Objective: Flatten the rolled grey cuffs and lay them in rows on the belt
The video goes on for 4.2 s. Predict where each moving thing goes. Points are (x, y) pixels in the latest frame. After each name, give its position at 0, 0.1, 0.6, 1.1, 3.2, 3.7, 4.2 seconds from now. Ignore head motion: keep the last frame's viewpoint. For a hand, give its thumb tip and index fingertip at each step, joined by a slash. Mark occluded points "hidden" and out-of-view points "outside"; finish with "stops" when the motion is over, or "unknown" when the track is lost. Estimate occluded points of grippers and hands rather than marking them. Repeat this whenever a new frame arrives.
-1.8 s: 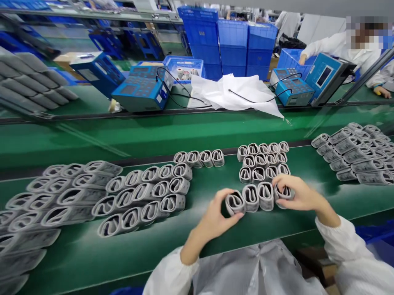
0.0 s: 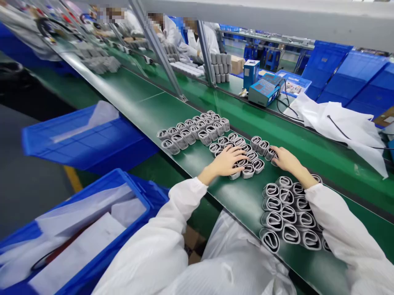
block of rolled grey cuffs: (289, 202) (289, 202) (289, 202) (292, 191) (284, 122) (294, 127) (294, 127)
cluster of rolled grey cuffs: (237, 157) (236, 157) (240, 156) (240, 156) (273, 137) (281, 140) (281, 140)
left hand: (245, 169)/(249, 160) (242, 169)/(247, 161) (258, 219)/(255, 197) (270, 205)/(257, 176) unknown
right hand: (274, 159)/(269, 148) (270, 159)/(266, 147) (342, 195)/(335, 181) (318, 196)/(317, 175) (293, 134)/(296, 130) outside outside

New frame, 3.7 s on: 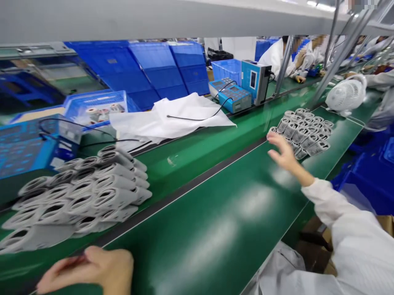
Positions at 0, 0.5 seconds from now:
right hand: (270, 148)/(269, 138) (327, 123)/(317, 126)

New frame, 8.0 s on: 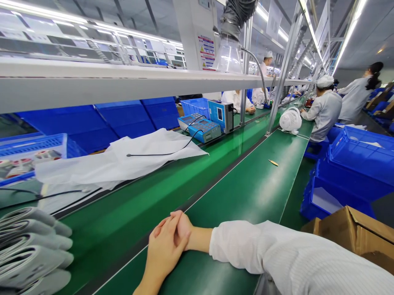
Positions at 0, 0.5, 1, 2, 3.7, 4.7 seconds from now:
left hand: (185, 230)/(180, 212) (186, 230)/(180, 213) (186, 230)/(180, 212) (175, 234)/(171, 219) (176, 262)/(184, 249) (169, 227)/(158, 218)

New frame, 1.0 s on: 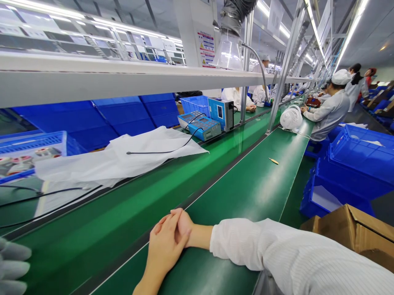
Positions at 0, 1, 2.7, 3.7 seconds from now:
left hand: (187, 228)/(181, 210) (175, 232)/(172, 217) (177, 258)/(185, 246) (169, 225)/(159, 216)
right hand: (170, 209)/(162, 221) (162, 217)/(160, 220) (157, 242)/(178, 233) (165, 227)/(167, 226)

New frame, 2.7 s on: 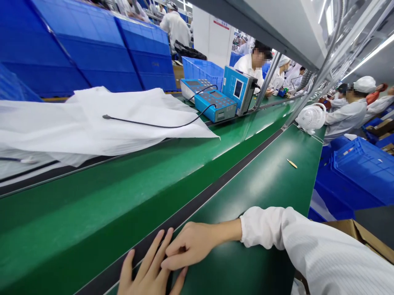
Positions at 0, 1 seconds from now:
left hand: (178, 274)/(188, 256) (171, 231)/(156, 217)
right hand: (158, 266)/(188, 252) (167, 237)/(168, 233)

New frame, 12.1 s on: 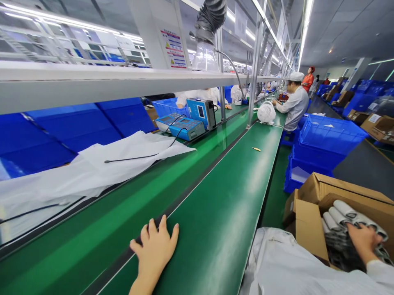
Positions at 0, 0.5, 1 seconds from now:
bundle of rolled grey cuffs: hidden (331, 142) (205, 191)
left hand: (172, 224)/(162, 217) (172, 224)/(163, 217) (148, 255)/(145, 242)

